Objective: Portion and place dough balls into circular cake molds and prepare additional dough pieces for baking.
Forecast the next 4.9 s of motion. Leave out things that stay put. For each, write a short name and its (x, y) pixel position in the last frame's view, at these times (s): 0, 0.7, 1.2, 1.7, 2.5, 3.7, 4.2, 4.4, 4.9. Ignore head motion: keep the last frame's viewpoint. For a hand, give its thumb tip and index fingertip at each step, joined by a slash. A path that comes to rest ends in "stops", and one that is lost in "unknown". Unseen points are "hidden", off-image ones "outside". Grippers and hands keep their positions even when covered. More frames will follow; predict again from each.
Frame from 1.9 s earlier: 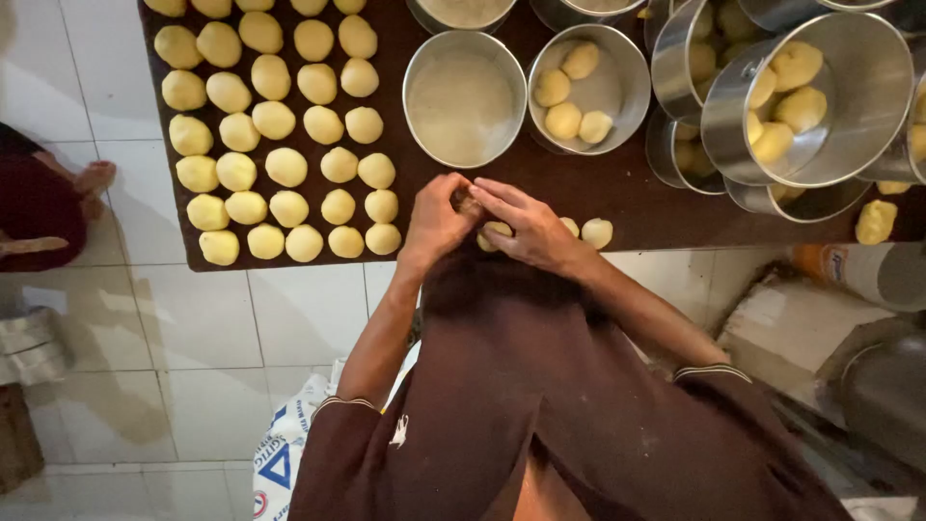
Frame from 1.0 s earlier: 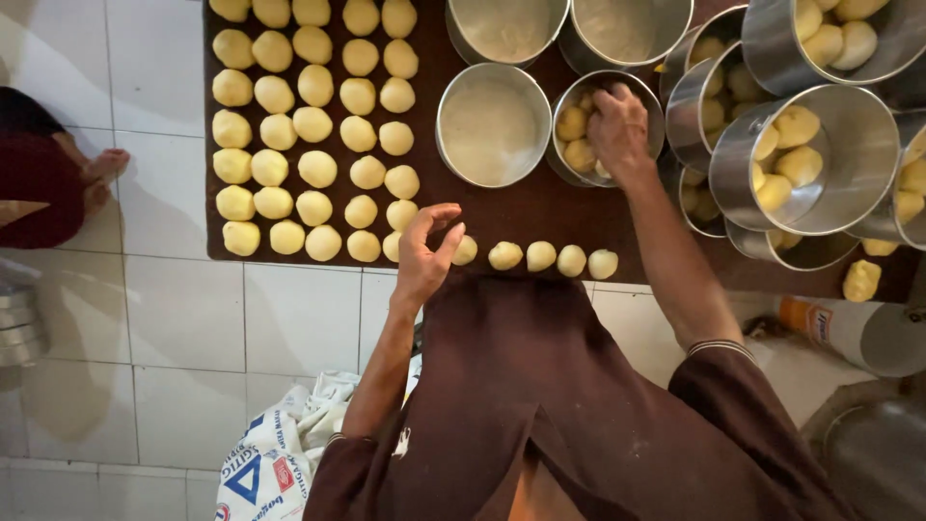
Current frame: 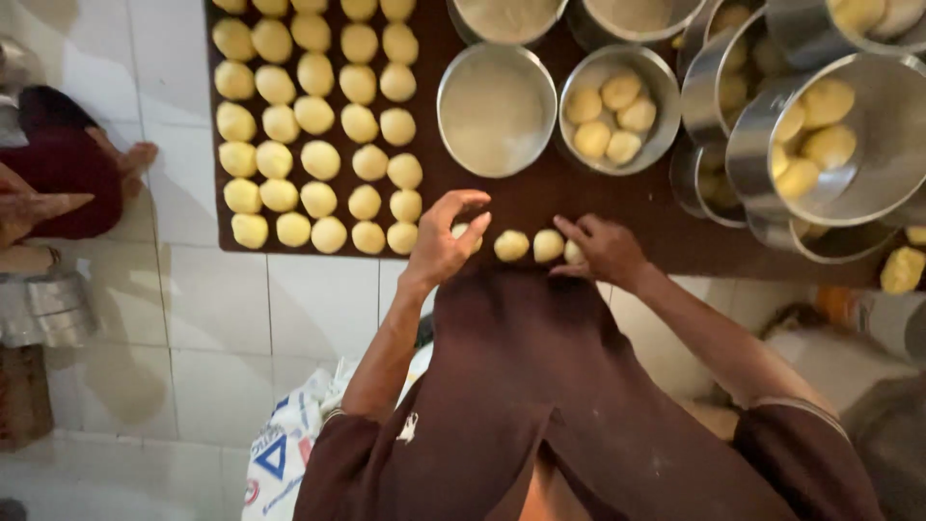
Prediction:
three dough balls: (573, 249) (517, 130) (492, 127) (496, 133) (591, 133) stops
two dough balls: (489, 242) (489, 242) (489, 242) (489, 242) (507, 90) hidden (599, 81) stops
left hand: (487, 214)/(484, 196) (453, 199)/(447, 182) (454, 203)/(448, 186) (483, 215)/(481, 197) (457, 210)/(453, 192) (396, 218)/(390, 202) (450, 188)/(444, 170) (476, 187)/(470, 169) (433, 187)/(426, 170)
right hand: (555, 269)/(556, 217) (529, 148)/(547, 121) (528, 131)/(513, 87) (531, 133)/(518, 112) (502, 104)/(508, 74) outside outside outside outside

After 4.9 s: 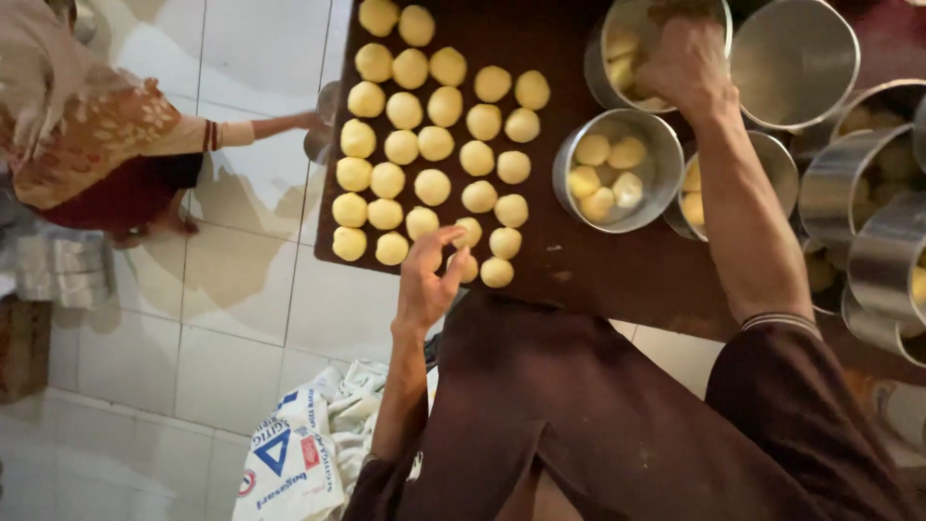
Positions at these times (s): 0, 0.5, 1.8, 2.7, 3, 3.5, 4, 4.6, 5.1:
handful of dough balls: (625, 65) (653, 101) stops
handful of dough balls: (396, 20) (402, 41) (681, 68) stops
three dough balls: (492, 81) hidden (515, 126) (625, 103) (767, 111) (739, 104) (766, 113) stops
two dough balls: (392, 65) (392, 65) (392, 65) (392, 65) (392, 65) (392, 65) (392, 65) (493, 84) (613, 104)
left hand: (464, 249)/(459, 233) (402, 253)/(368, 223) (384, 253)/(364, 232) (391, 265)/(361, 246) (392, 265)/(365, 246) (384, 269)/(364, 254) (392, 278)/(372, 249) (393, 262)/(374, 244) (377, 255)/(363, 242)
right hand: (634, 82)/(638, 41) (387, 21)/outside (495, 132)/(510, 84) (626, 90)/(640, 86) (757, 73)/(765, 77) (739, 130)/(779, 85) (544, 100)/(543, 80) (479, 81)/(495, 63) unknown

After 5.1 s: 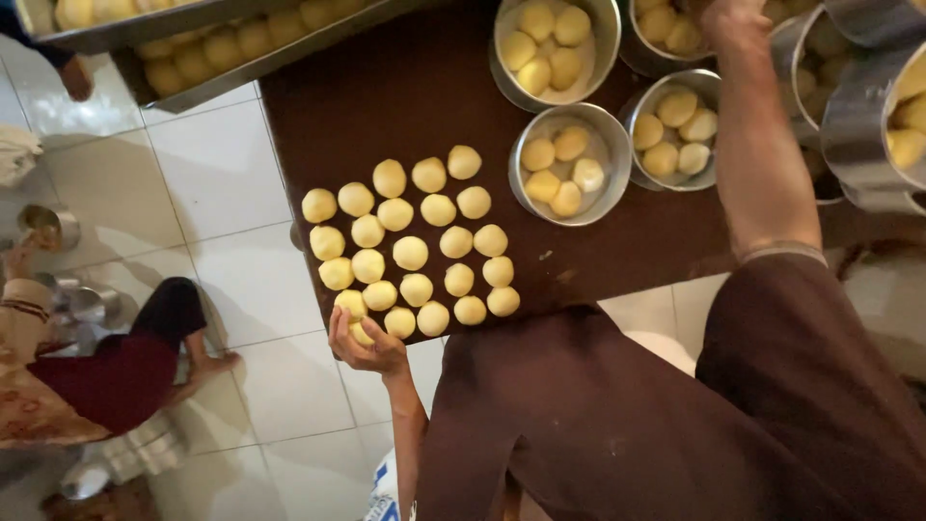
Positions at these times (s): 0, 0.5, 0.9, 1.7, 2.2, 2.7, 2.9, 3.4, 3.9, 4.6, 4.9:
two dough balls: (506, 104) (632, 72) (740, 44) hidden hidden hidden hidden hidden hidden hidden hidden
left hand: (362, 317)/(348, 309) (342, 302)/(304, 299) (497, 290)/(483, 271) (765, 403)/(780, 388) (802, 375)/(808, 349) (837, 329)/(845, 309) (884, 303)/(889, 283) (915, 345)/(908, 304) (873, 340)/(837, 345) outside outside

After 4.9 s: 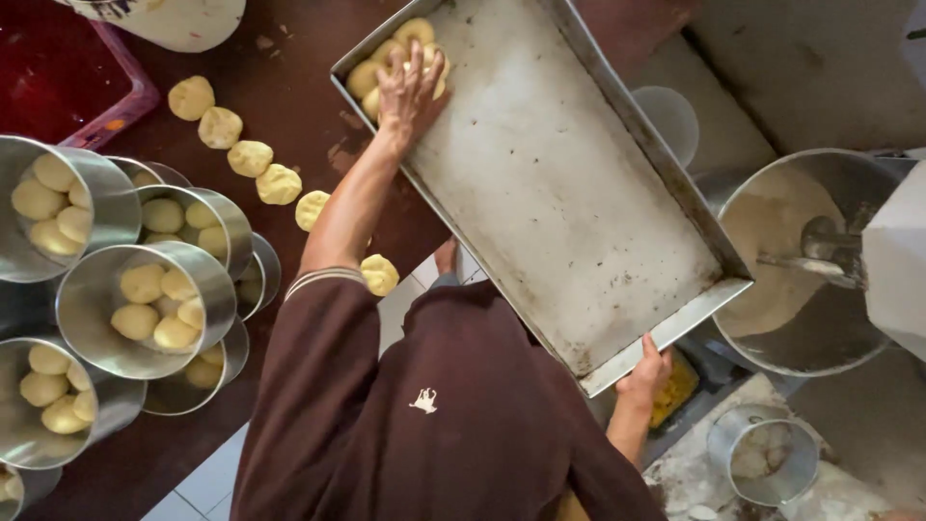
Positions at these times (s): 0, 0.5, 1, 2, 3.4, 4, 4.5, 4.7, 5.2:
rectangular metal baking tray: (547, 177) (575, 168) (574, 201) outside (524, 235) hidden hidden hidden hidden
cluster of dough balls: (396, 69) (417, 52) (281, 5) (352, 79) stops
left hand: (448, 97)/(433, 49) (422, 23)/(419, 12) (315, 21)/outside (597, 372)/(596, 368) (436, 330)/(440, 302) (442, 229)/(433, 204) (442, 222)/(433, 198) (445, 219)/(438, 195) (392, 280)/(382, 259)
right hand: (647, 335)/(655, 321) (665, 337)/(665, 325) (700, 372)/(698, 356) unknown

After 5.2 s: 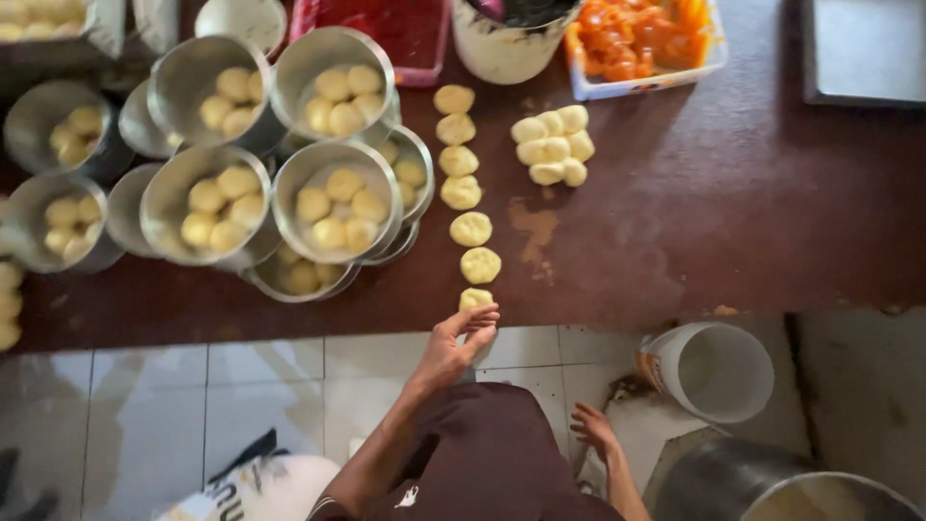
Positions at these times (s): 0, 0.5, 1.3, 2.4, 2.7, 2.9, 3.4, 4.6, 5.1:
four round metal molds with dough: (272, 148) (272, 148) (239, 118) (681, 94) (648, 118) stops
four round metal molds with dough: (318, 181) (318, 181) (318, 181) (318, 181) (318, 181) (318, 181) (298, 172) (732, 147) (765, 95)
left hand: (490, 333)/(495, 308) (327, 323)/(329, 304) (244, 303)/(242, 289) (216, 300)/(217, 282) (239, 308)/(230, 291) (247, 307)/(235, 289) (243, 296)/(232, 281) (246, 290)/(231, 283) (260, 302)/(249, 292)
right hand: (576, 408)/(575, 402) (422, 274)/(415, 258) (213, 144)/(238, 117) (657, 120)/(663, 106) (635, 124)/(636, 70) (468, 125)/(452, 50) (267, 204)/(225, 169) (680, 142)/(695, 113) (702, 73)/(719, 45)

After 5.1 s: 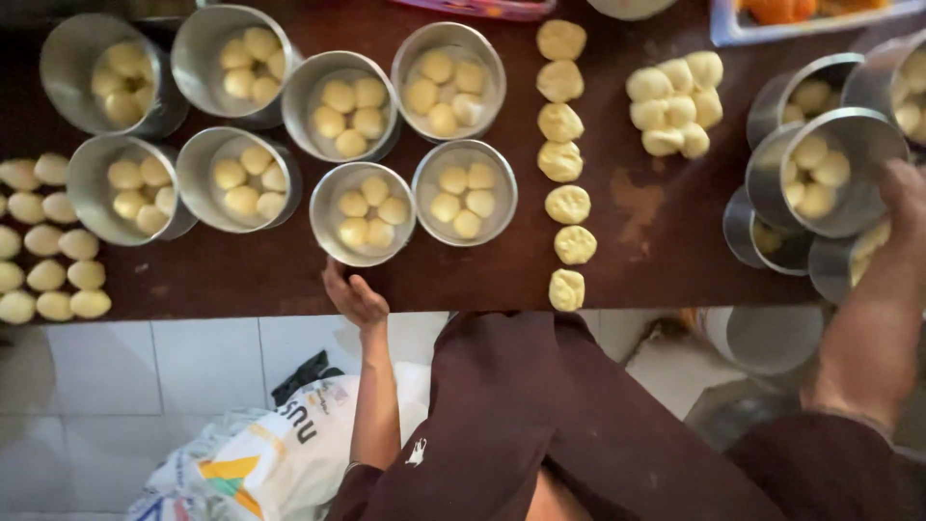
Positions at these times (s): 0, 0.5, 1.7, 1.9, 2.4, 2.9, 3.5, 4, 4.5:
four round metal molds with dough: (890, 174) hidden (877, 194) stops
four round metal molds with dough: (405, 149) (405, 149) (506, 168) (768, 168) outside (863, 158) hidden hidden hidden
four round metal molds with dough: (179, 127) (179, 127) (179, 127) (179, 127) (179, 127) (179, 127) (179, 127) (203, 154) (287, 176)
left hand: (353, 276)/(333, 255) (363, 277)/(345, 258) (376, 291)/(358, 259) (374, 286)/(349, 260) (370, 284)/(346, 263) (368, 290)/(354, 269) (375, 284)/(361, 260) (377, 282)/(365, 261) (376, 281)/(373, 265)

